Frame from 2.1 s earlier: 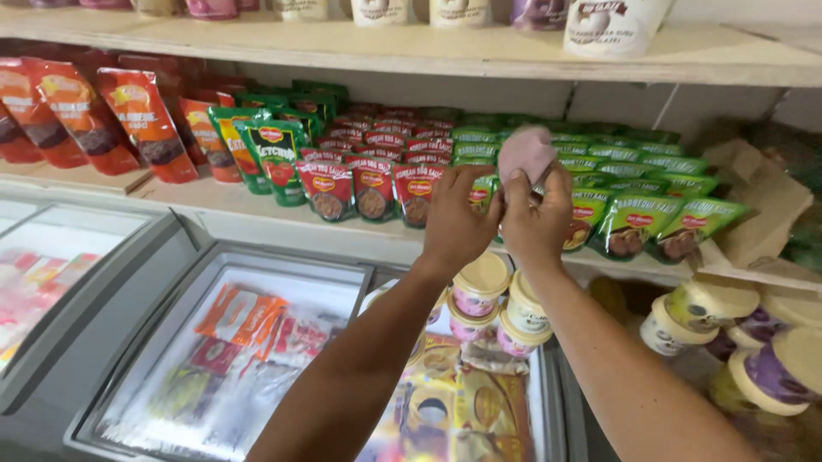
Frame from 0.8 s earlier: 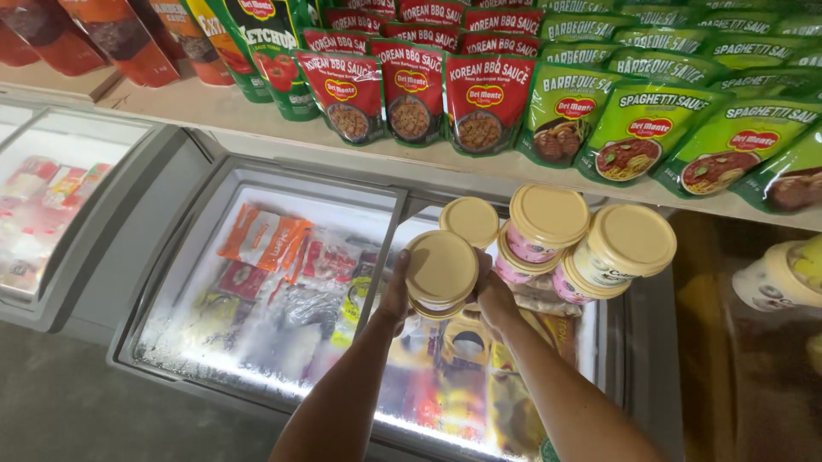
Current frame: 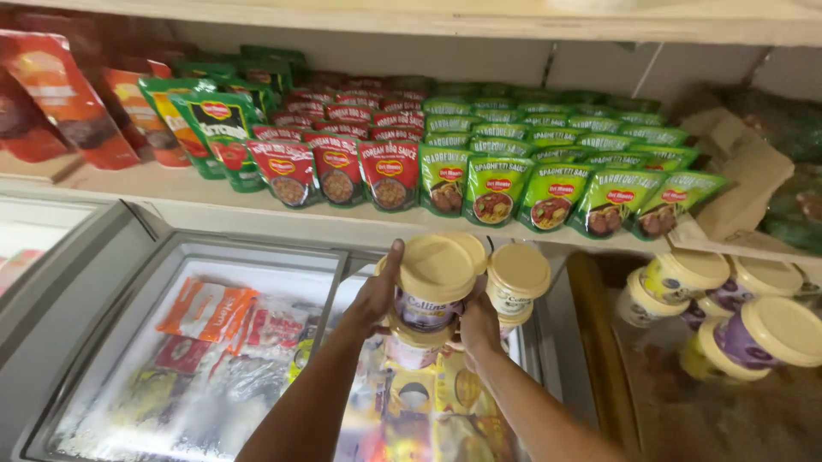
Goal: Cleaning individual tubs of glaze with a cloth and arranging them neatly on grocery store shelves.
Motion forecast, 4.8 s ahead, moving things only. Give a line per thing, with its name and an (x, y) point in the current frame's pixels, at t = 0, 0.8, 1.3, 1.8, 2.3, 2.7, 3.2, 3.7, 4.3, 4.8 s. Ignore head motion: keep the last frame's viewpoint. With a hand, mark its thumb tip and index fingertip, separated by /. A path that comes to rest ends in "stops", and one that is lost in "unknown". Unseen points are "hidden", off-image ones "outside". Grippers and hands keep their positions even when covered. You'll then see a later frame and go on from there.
mauve cloth: hidden (638, 9) outside outside outside outside outside outside outside outside
large purple taro glaze tub: (434, 285) outside outside outside outside outside outside outside outside outside
large pink strawberry glaze tub: (416, 344) (493, 166) outside outside stops
left hand: (397, 245)/(406, 271) outside/(422, 13) outside outside outside outside outside outside outside outside
right hand: (472, 284)/(455, 292) (631, 17)/(599, 24) outside outside outside outside outside outside outside outside

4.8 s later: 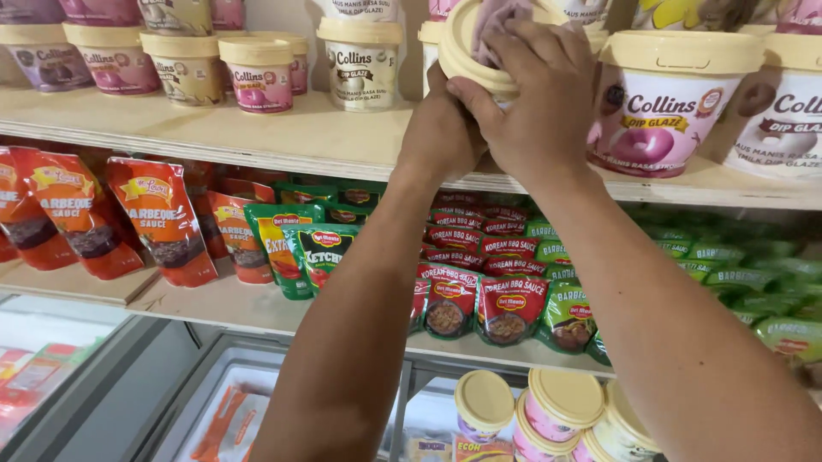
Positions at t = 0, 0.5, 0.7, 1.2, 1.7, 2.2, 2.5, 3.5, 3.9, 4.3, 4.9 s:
mauve cloth: (495, 26) (459, 1) (509, 43) (542, 40) (571, 38) (475, 23) (542, 57) (568, 19) (542, 58) (514, 87) (481, 121)
large purple taro glaze tub: (478, 58) (459, 76) (484, 68) (478, 85) (477, 63) (471, 77) (494, 73) (470, 91) (470, 90) (482, 96) (396, 93)
left hand: (496, 117)/(444, 58) (498, 135)/(438, 59) (500, 135)/(437, 62) (500, 131)/(474, 84) (494, 131)/(431, 48) (497, 145)/(470, 42) (492, 143)/(447, 36) (491, 127)/(446, 78) (495, 122)/(466, 80) (494, 124)/(481, 82) (425, 113)/(345, 77)
right hand: (454, 91)/(496, 33) (461, 50)/(467, 30) (530, 49)/(519, 45) (554, 84)/(555, 68) (559, 83)/(556, 71) (458, 55)/(453, 45) (539, 63)/(540, 64) (572, 42)/(589, 37) (553, 73)/(565, 66) (526, 115)/(526, 104) (467, 117)/(481, 141)

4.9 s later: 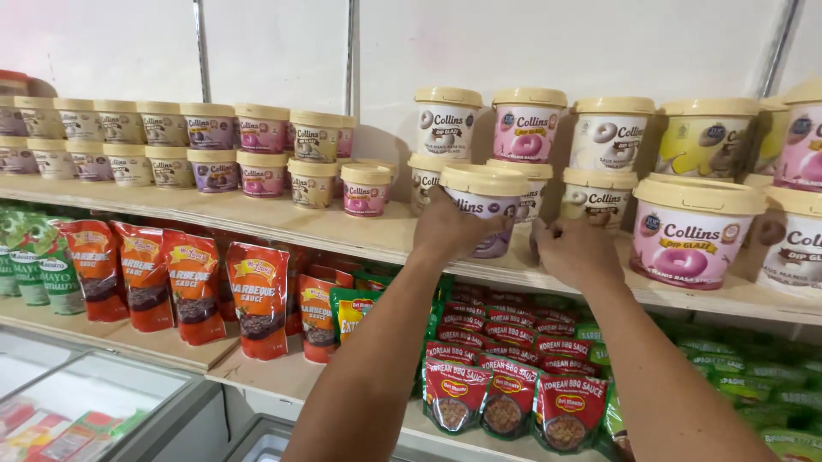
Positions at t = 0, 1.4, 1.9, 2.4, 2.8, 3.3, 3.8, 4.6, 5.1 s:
mauve cloth: (546, 231) (531, 238) (530, 237) (541, 236) (564, 211) (717, 165) (754, 142) hidden hidden
large purple taro glaze tub: (483, 208) (425, 198) (426, 196) (430, 199) (438, 205) stops
large pink strawberry glaze tub: (691, 232) (691, 232) (691, 232) (691, 232) (691, 232) (668, 228) (692, 215) (598, 227) (600, 228)
left hand: (506, 224)/(443, 194) (447, 238)/(388, 202) (447, 237)/(380, 195) (452, 240)/(384, 192) (478, 216)/(403, 170) (692, 284)/(598, 200) (706, 266)/(641, 183) (624, 239)/(600, 204) (623, 242)/(588, 209)
right hand: (535, 228)/(545, 246) (516, 247)/(537, 253) (520, 248)/(536, 252) (529, 242)/(541, 245) (557, 224)/(578, 225) (704, 174)/(723, 178) (739, 160)/(791, 120) (638, 221)/(651, 189) (626, 251)/(622, 247)

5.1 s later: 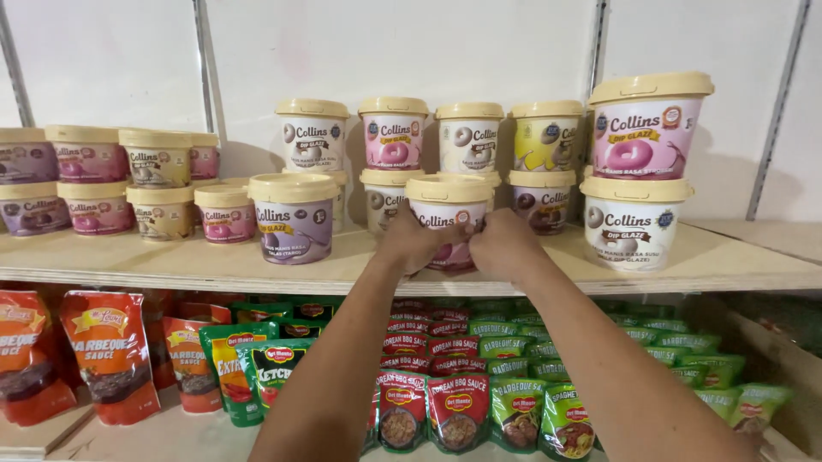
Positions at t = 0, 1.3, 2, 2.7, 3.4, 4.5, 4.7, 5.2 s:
mauve cloth: hidden (481, 225) (461, 230) (431, 252) (433, 254) (573, 188) (648, 164) (700, 161)
large pink strawberry glaze tub: (448, 222) (444, 220) (422, 216) (393, 216) (396, 216) (405, 213) stops
left hand: (469, 232)/(443, 205) (451, 235)/(420, 199) (440, 245)/(371, 195) (402, 263)/(383, 251) (410, 268)/(380, 248) (562, 230)/(494, 184) (614, 198)/(558, 160) (710, 168)/(676, 147)
right hand: (478, 239)/(477, 236) (481, 242)/(471, 229) (446, 245)/(457, 233) (427, 260)/(419, 245) (428, 260)/(422, 250) (572, 201)/(573, 177) (661, 167)/(664, 141) (720, 158)/(695, 163)

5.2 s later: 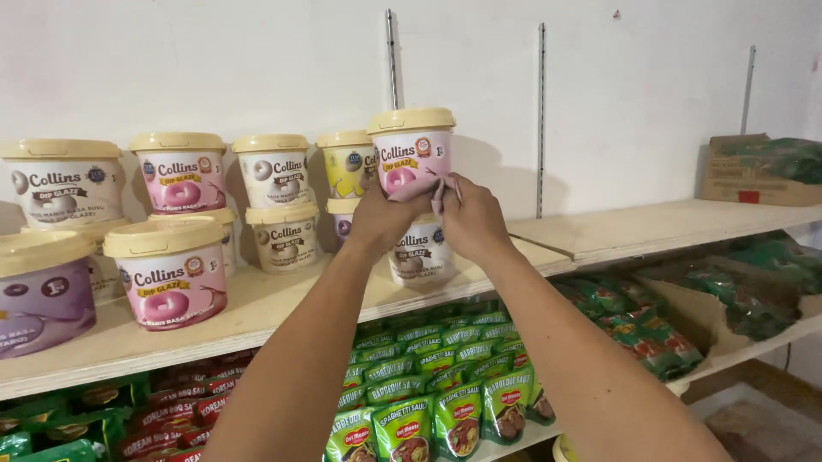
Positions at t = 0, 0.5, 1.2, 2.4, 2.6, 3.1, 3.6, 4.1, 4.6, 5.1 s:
mauve cloth: (437, 191) (405, 167) (316, 283) (225, 233) (272, 240) (306, 228) (425, 198) (314, 294) stops
large pink strawberry glaze tub: (412, 154) (378, 118) (299, 224) (262, 242) (265, 241) (262, 255) (277, 257) stops
left hand: (435, 199)/(421, 180) (405, 172)/(383, 154) (297, 289)/(237, 229) (281, 293)/(248, 225) (290, 276)/(240, 223) (276, 259)/(248, 237) (299, 294)/(246, 260) (295, 275)/(245, 274) (294, 286)/(240, 267) (295, 285)/(239, 272)
right hand: (447, 188)/(436, 193) (423, 165)/(410, 155) (326, 280)/(328, 280) (232, 233)/(243, 207) (270, 195)/(252, 202) (337, 231)/(340, 220) (396, 189)/(392, 192) (329, 294)/(340, 295) (330, 300)/(315, 271) (333, 301)/(340, 291)

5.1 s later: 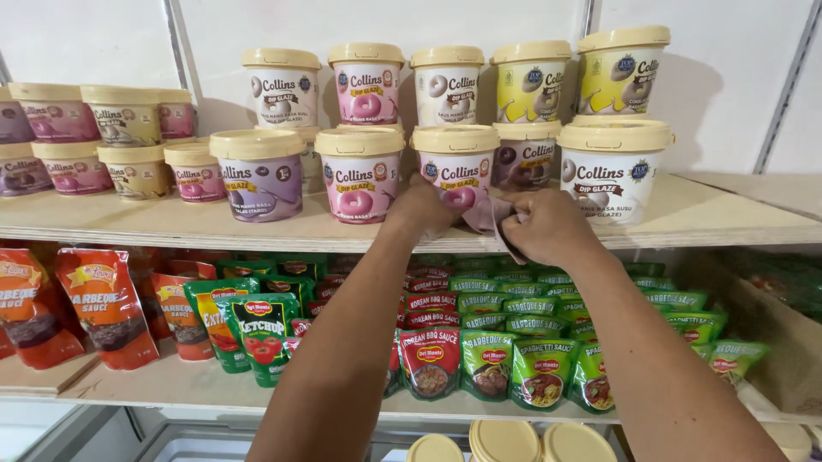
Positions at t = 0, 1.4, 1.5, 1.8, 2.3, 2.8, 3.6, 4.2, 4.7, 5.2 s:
mauve cloth: (489, 218) (679, 97) (671, 97) (711, 141) (715, 158) (643, 240) (624, 213) (627, 208) (629, 208) (669, 264)
large pink strawberry glaze tub: (456, 171) (525, 173) stops
large white milk glaze tub: (610, 171) (700, 153) (708, 153) (694, 147) (671, 147) (617, 172) (600, 168) (597, 168) (600, 170) (626, 175)
left hand: (471, 204)/(417, 184) (713, 199)/(647, 124) (713, 199)/(652, 117) (700, 198)/(635, 121) (683, 189)/(609, 122) (602, 233)/(570, 200) (599, 220)/(548, 183) (590, 222)/(546, 189) (596, 222)/(558, 197) (619, 259)/(620, 231)
right hand: (509, 225)/(515, 218) (720, 87)/(721, 69) (692, 120)/(680, 104) (738, 122)/(697, 127) (761, 121)/(739, 139) (625, 222)/(628, 209) (614, 213)/(613, 207) (611, 216)/(616, 209) (617, 215)/(617, 205) (660, 251)/(656, 226)

